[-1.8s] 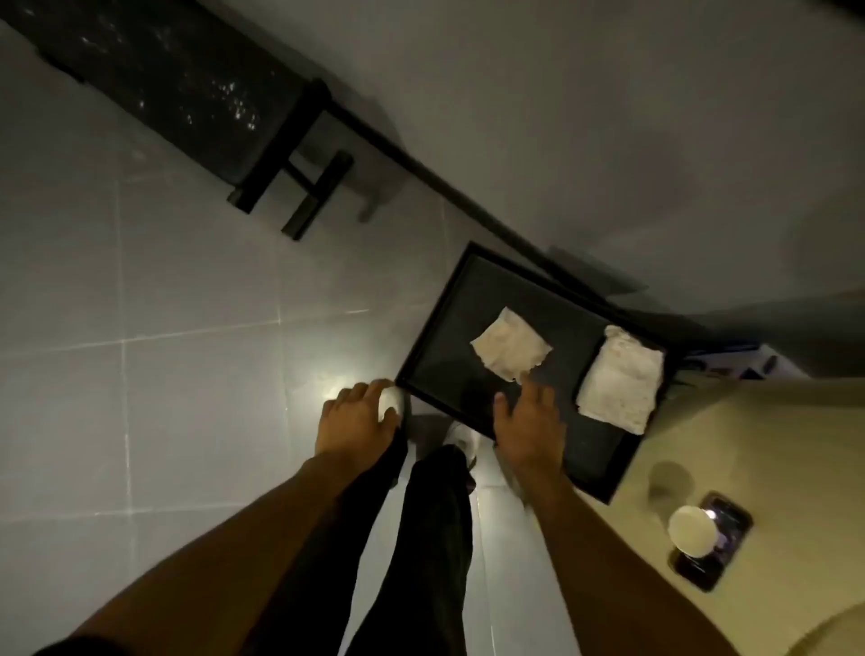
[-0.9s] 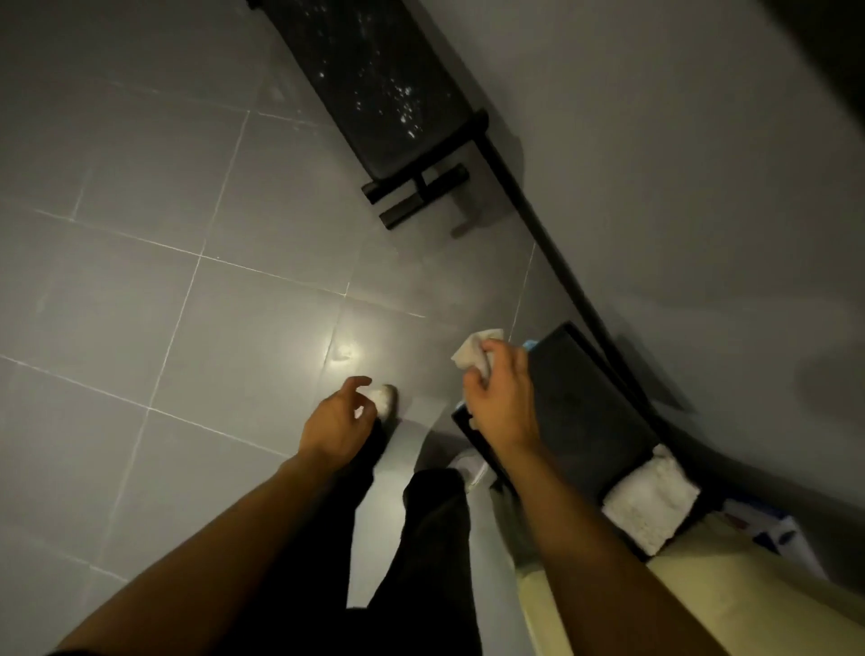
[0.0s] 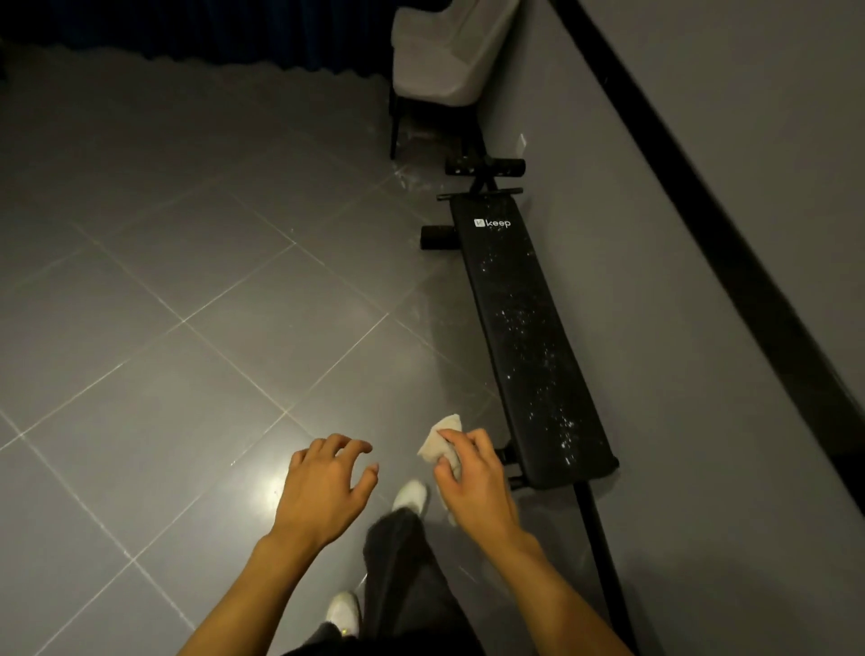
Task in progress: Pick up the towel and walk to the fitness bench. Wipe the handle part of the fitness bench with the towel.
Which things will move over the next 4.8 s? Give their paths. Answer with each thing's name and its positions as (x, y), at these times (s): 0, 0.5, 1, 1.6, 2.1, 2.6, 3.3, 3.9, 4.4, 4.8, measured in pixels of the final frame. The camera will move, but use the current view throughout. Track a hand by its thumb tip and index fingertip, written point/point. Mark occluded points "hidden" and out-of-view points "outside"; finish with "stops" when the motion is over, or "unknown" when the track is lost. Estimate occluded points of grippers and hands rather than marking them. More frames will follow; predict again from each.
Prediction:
small white towel: (442, 441) (450, 206) (454, 139) (463, 110) (471, 154) (463, 168) (472, 173) (449, 176) (465, 168) (464, 166)
left hand: (378, 462)/(369, 448) (412, 216)/(399, 225) (411, 128)/(407, 145) (438, 120)/(439, 125) (457, 158)/(466, 156) (454, 174)/(467, 164) (453, 172)/(465, 162) (449, 166)/(462, 160) stops
right hand: (440, 458)/(441, 431) (449, 216)/(450, 205) (454, 147)/(457, 145) (459, 122)/(466, 121) (465, 164)/(471, 162) (460, 173)/(465, 171) (472, 172)/(473, 170) (448, 181)/(451, 176) (464, 166)/(468, 164) (462, 165)/(465, 163)

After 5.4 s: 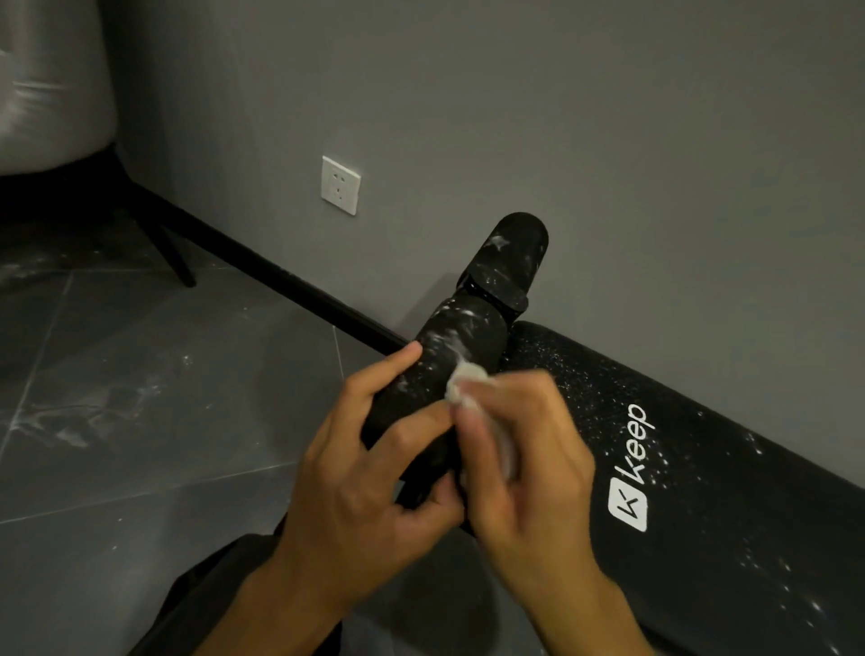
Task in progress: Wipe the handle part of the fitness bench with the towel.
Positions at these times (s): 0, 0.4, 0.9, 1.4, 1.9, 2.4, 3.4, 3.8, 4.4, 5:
small white towel: (477, 395) (499, 345) (495, 401) (521, 353) (510, 340) (496, 381) (510, 349) (503, 376) (492, 384) (505, 347)
left hand: (462, 459)/(448, 392) (444, 466)/(465, 409) (443, 464)/(469, 418) (446, 462)/(464, 418) (449, 464)/(464, 418) (449, 466)/(466, 425) (439, 463)/(471, 445) (440, 464)/(471, 448) (440, 466)/(473, 449) (443, 483)/(453, 443)
right hand: (477, 399)/(465, 384) (487, 344)/(473, 344) (483, 392)/(473, 388) (508, 341)/(502, 340) (500, 333)/(486, 329) (486, 372)/(471, 372) (487, 335)/(482, 331) (485, 367)/(477, 358) (468, 377)/(457, 368) (475, 351)/(472, 329)

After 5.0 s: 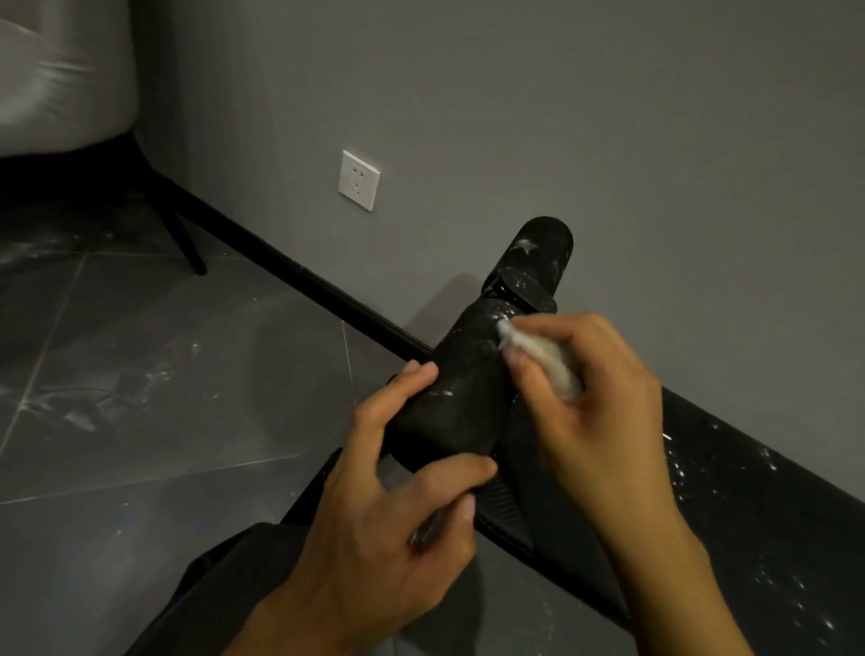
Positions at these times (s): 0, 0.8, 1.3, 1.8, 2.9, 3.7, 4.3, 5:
small white towel: (539, 353) (556, 326) (542, 359) (529, 394) (530, 414) (517, 437) (542, 396) (544, 376)
left hand: (472, 486)/(485, 447) (482, 477)/(476, 392) (483, 479)/(475, 396) (469, 479)/(488, 412) (479, 481)/(449, 394) (463, 489)/(457, 422) (475, 489)/(432, 402) (468, 489)/(435, 410)
right hand: (508, 355)/(506, 333) (531, 314)/(530, 307) (521, 349)/(509, 339) (504, 377)/(491, 365) (495, 403)/(499, 387) (500, 417)/(487, 398) (513, 386)/(510, 367) (523, 363)/(522, 358)

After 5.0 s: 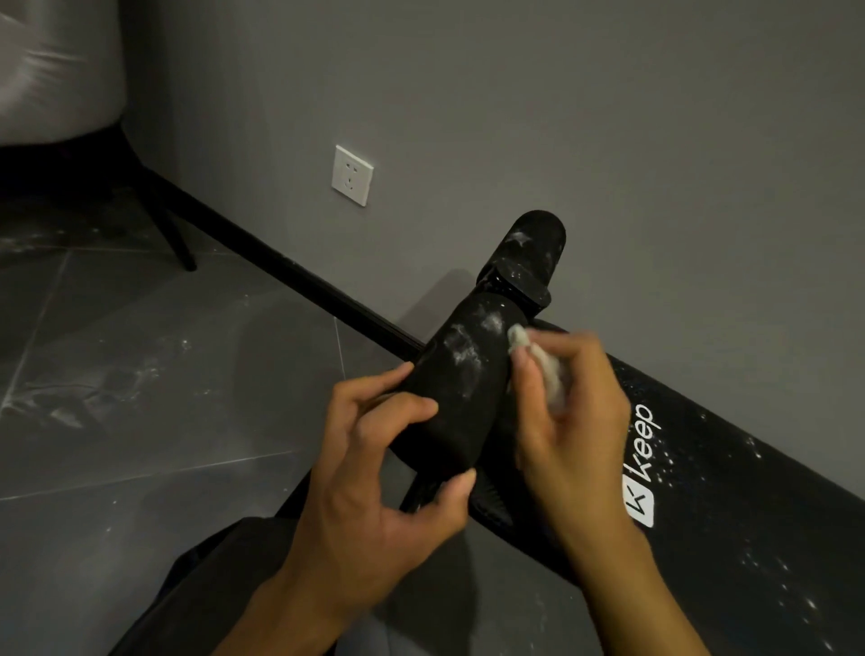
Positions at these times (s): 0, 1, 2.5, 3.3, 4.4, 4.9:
small white towel: (539, 363) (511, 411) (527, 375) (544, 330) (532, 360) (551, 341)
left hand: (466, 474)/(433, 395) (466, 474)/(431, 393) (460, 470)/(440, 403) (455, 469)/(446, 406) (457, 471)/(447, 408) (443, 467)/(462, 427)
right hand: (519, 350)/(518, 346) (487, 385)/(474, 376) (502, 360)/(494, 351) (518, 312)/(511, 306) (499, 339)/(492, 336) (527, 325)/(519, 319)

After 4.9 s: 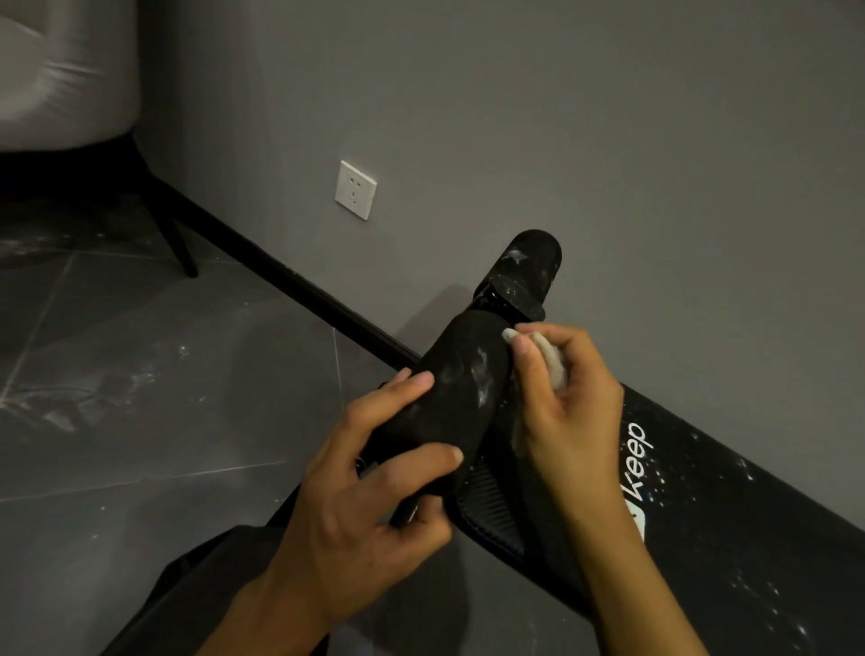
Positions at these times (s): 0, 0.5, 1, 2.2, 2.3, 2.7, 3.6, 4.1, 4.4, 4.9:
small white towel: (543, 357) (511, 431) (507, 432) (511, 442) (536, 393) (513, 402) (527, 401) (497, 437) (489, 442) (530, 358)
left hand: (434, 479)/(453, 438) (435, 487)/(454, 441) (432, 488)/(453, 439) (436, 490)/(455, 441) (436, 488)/(452, 441) (436, 486)/(453, 437) (463, 486)/(443, 432) (459, 476)/(405, 411) (455, 471)/(415, 423) (470, 489)/(430, 405)
right hand: (520, 340)/(513, 335) (495, 405)/(476, 395) (482, 400)/(468, 408) (491, 412)/(492, 411) (518, 369)/(515, 370) (487, 373)/(478, 370) (500, 387)/(485, 375) (463, 405)/(453, 400) (453, 413)/(444, 419) (502, 338)/(497, 331)

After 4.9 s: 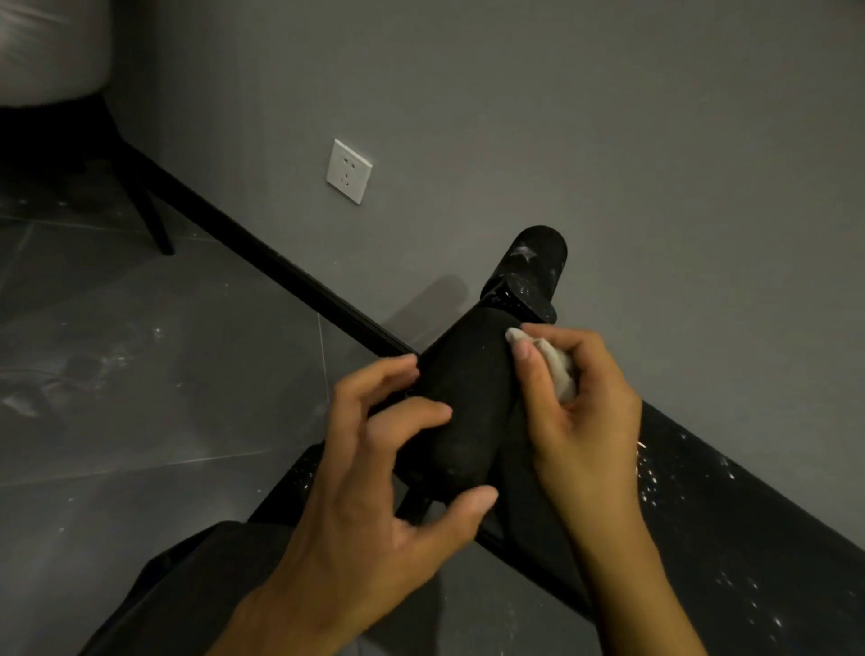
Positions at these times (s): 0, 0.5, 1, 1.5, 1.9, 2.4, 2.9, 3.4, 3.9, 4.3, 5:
small white towel: (550, 364) (539, 391) (538, 368) (538, 389) (498, 477) (522, 470) (537, 420) (541, 404) (567, 292) (559, 288) hidden
black foam bench roller: (462, 396) (463, 396) (461, 395) (461, 396) (461, 394) (460, 397) (458, 394) (461, 391) (493, 368) (496, 345) (494, 358)
left hand: (491, 499)/(454, 413) (474, 490)/(446, 409) (473, 487)/(449, 410) (465, 487)/(459, 419) (469, 502)/(419, 393) (467, 497)/(420, 399) (436, 478)/(448, 415) (449, 502)/(465, 423) (524, 463)/(497, 386) (532, 420)/(546, 384) (517, 425)/(539, 396)
right hand: (522, 342)/(517, 334) (522, 370)/(510, 363) (506, 345)/(497, 345) (509, 360)/(494, 370) (460, 444)/(449, 439) (482, 437)/(473, 430) (507, 390)/(490, 392) (514, 374)/(510, 365) (542, 283)/(541, 266) (533, 277)/(519, 277) (517, 292)/(508, 287)

